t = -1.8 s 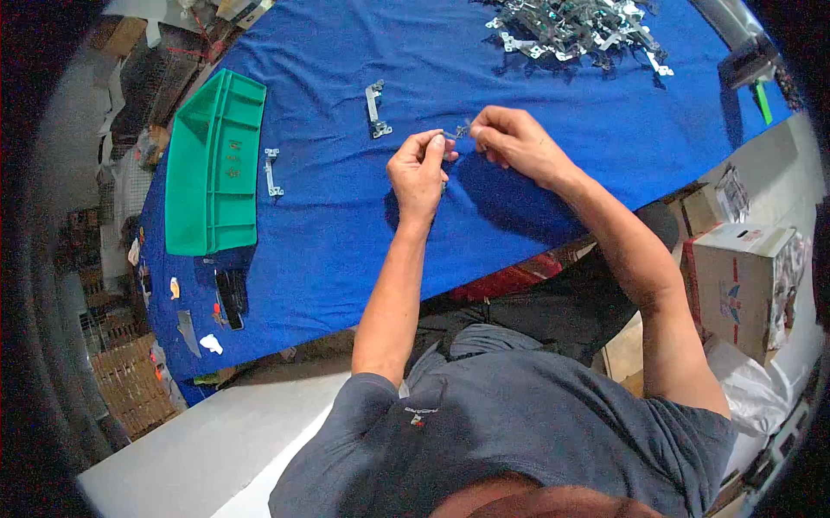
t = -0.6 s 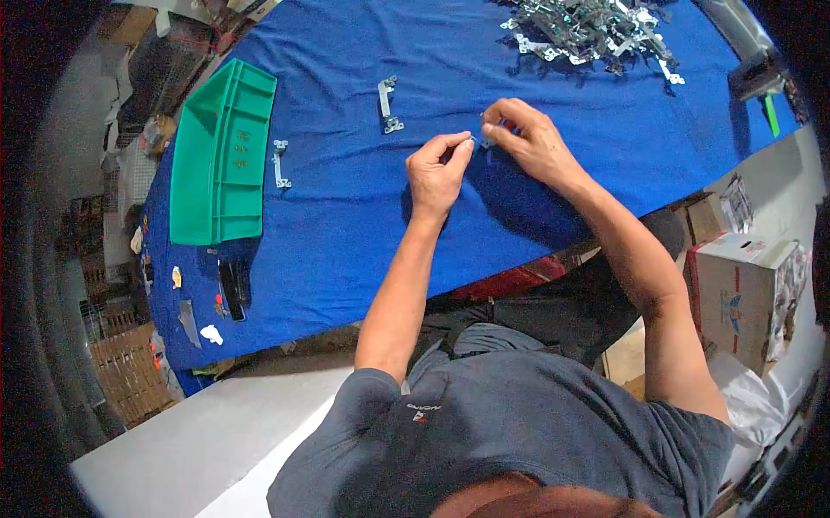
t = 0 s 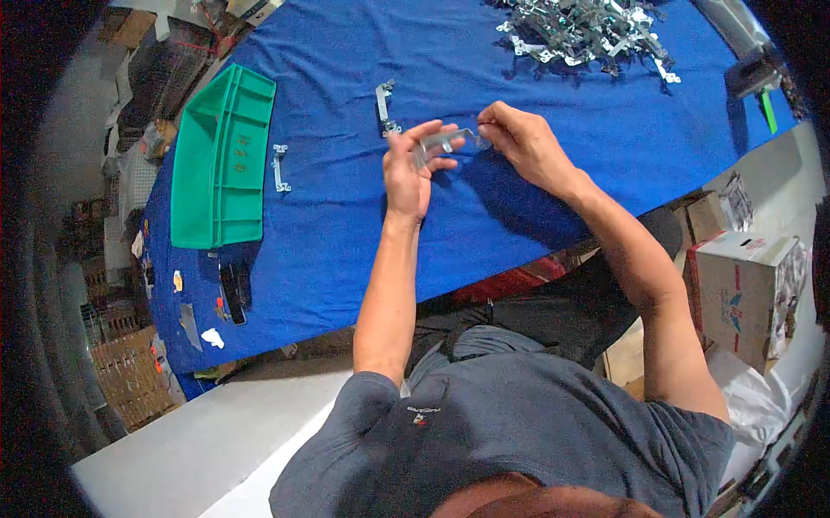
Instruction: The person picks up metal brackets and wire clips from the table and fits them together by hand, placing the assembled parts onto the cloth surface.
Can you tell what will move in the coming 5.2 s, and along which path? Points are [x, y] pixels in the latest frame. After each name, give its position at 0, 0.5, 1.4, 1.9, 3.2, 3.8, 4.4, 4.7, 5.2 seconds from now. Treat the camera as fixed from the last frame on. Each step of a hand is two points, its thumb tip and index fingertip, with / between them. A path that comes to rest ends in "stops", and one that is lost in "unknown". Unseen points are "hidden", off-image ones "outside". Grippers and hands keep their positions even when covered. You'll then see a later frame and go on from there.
silver metal bracket: [446, 144] [447, 163] [455, 143] [471, 148] [462, 143] [476, 152] [453, 133] [456, 136] [459, 141]
thin metal pin: [471, 130] [459, 152] [470, 134] [474, 137] [477, 138] [478, 139] [471, 130] [471, 135] [476, 137]
left hand: [419, 130]/[442, 123] [434, 140]/[437, 126] [446, 143]/[447, 127] [459, 149]/[457, 135] [448, 142]/[452, 133] [461, 151]/[461, 141] [438, 134]/[446, 134] [440, 135]/[446, 133] [445, 140]/[449, 133]
right hand: [482, 132]/[483, 124] [472, 158]/[473, 152] [484, 143]/[486, 142] [484, 135]/[475, 142] [483, 144]/[488, 146] [479, 141]/[477, 148] [477, 137]/[479, 142] [477, 144]/[481, 148] [481, 146]/[485, 147]

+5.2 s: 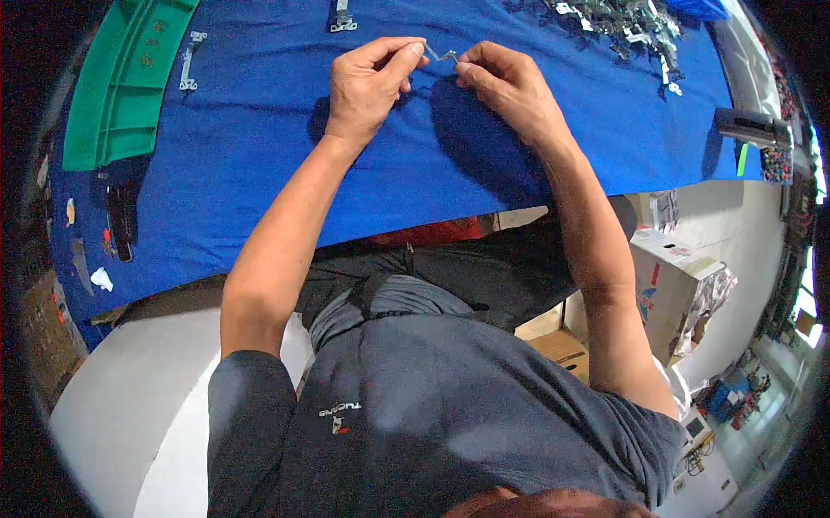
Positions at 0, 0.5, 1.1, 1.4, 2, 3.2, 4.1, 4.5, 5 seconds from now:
silver metal bracket: [434, 56] [451, 71] [430, 48] [441, 61] [457, 77] [448, 68] [431, 55] [430, 53] [439, 63]
thin metal pin: [455, 58] [456, 53] [452, 54] [455, 59] [468, 44] [456, 55] stops
left hand: [418, 49]/[424, 43] [433, 63]/[433, 52] [412, 44]/[421, 44] [422, 52]/[427, 46] [439, 68]/[442, 56] [432, 62]/[433, 51] [415, 49]/[421, 46] [414, 46]/[421, 46] [425, 56]/[429, 48]

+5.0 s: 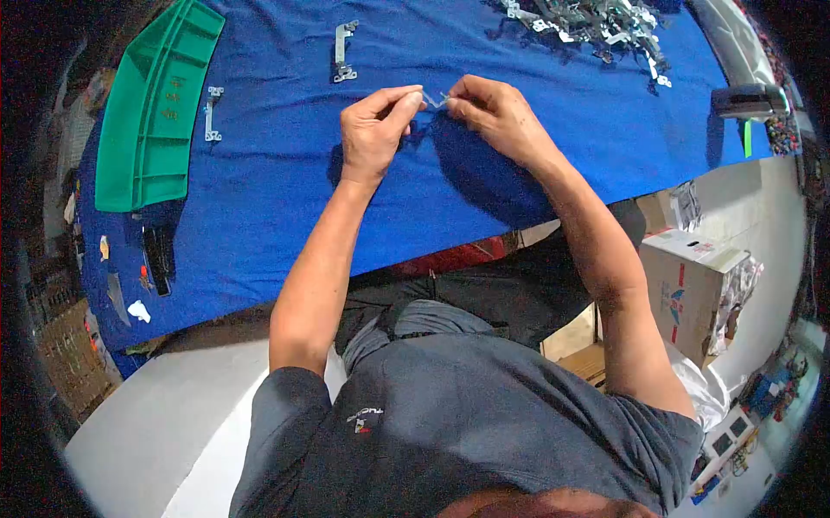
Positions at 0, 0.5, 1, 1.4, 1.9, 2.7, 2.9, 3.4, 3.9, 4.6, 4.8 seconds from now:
silver metal bracket: [431, 101] [441, 109] [419, 89] [425, 95] [432, 100] [421, 91] [424, 94] [428, 98] [436, 101] [423, 94] [424, 95]

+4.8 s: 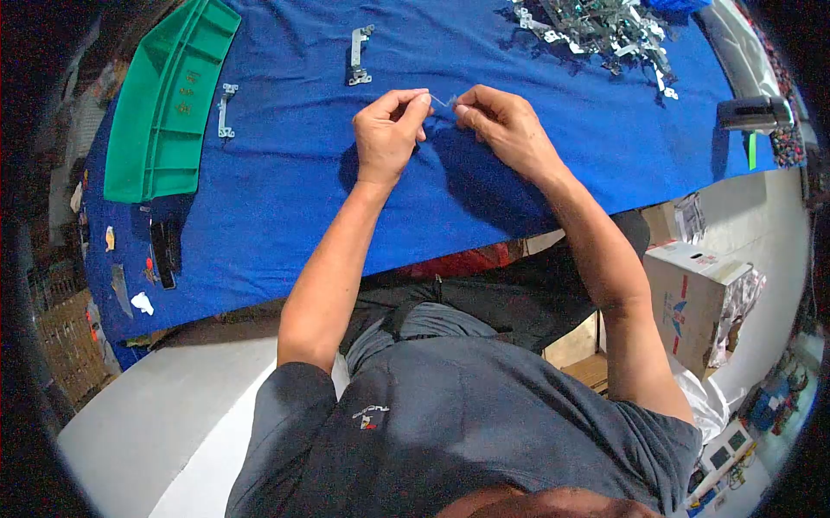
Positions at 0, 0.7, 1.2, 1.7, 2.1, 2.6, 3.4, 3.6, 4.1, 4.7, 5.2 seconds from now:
silver metal bracket: [438, 101] [455, 113] [441, 104] [454, 112] [288, 88] [232, 99] [238, 92] stops
thin metal pin: [454, 101] [464, 84] [454, 102] hidden hidden hidden hidden hidden [453, 105] [472, 107] [488, 109]
silver metal bracket with green mark: [357, 54] [357, 54] [357, 54] [357, 54] [357, 54] [357, 54] [362, 39] [373, 59] [387, 102] [365, 140] [365, 140]
left hand: [427, 97]/[429, 95] [439, 105]/[439, 99] [428, 98]/[429, 95] [442, 108]/[441, 102] [277, 89]/[275, 87] [239, 109]/[221, 110] [373, 45]/[355, 24] [372, 62]/[373, 43] [381, 108]/[382, 90] [355, 364]/[359, 354] [345, 374]/[341, 378]
right hand: [458, 110]/[459, 109] [467, 94]/[468, 87] [460, 110]/[460, 108] [463, 102]/[466, 92] [472, 91]/[473, 96] [473, 93]/[476, 99] [467, 97]/[470, 96] [467, 98]/[470, 100] [464, 119]/[463, 105] [506, 360]/[502, 345] [503, 355]/[511, 358]

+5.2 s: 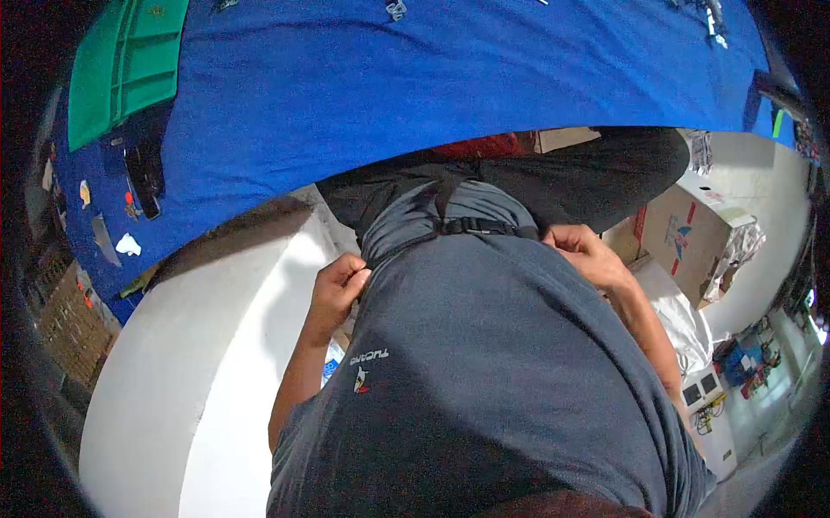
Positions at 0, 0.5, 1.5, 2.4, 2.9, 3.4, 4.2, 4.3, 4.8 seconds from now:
left hand: [366, 273]/[362, 277] [378, 263]/[374, 264] [373, 265]/[369, 267] [343, 252]/[340, 249] [365, 268]/[371, 270] [360, 271]/[365, 273] [350, 297]/[354, 300] [349, 299]/[353, 301] [352, 309]/[355, 312]
right hand: [544, 249]/[549, 253] [564, 279]/[559, 290] [549, 308]/[546, 316] [530, 296]/[532, 300] [532, 295]/[534, 296] [538, 311]/[538, 312] [528, 329]/[528, 328] [528, 328]/[528, 328] [532, 334]/[532, 332]

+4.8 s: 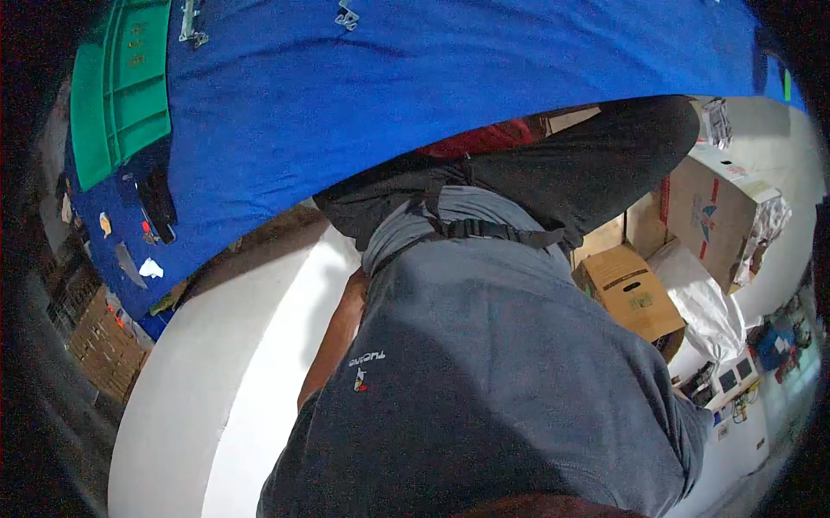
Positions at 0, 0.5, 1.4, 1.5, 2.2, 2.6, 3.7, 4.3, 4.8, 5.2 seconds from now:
silver metal bracket with green mark: [346, 12] [346, 12] [346, 12] [346, 12] outside outside outside outside outside outside
left hand: [369, 315]/[372, 318] [379, 315]/[382, 319] [350, 275]/[356, 288] [326, 251]/[329, 265] outside outside outside outside outside outside
right hand: [553, 331]/[554, 329] [562, 335]/[563, 332] [602, 247]/[604, 239] [613, 171]/[616, 160] outside outside outside outside outside outside

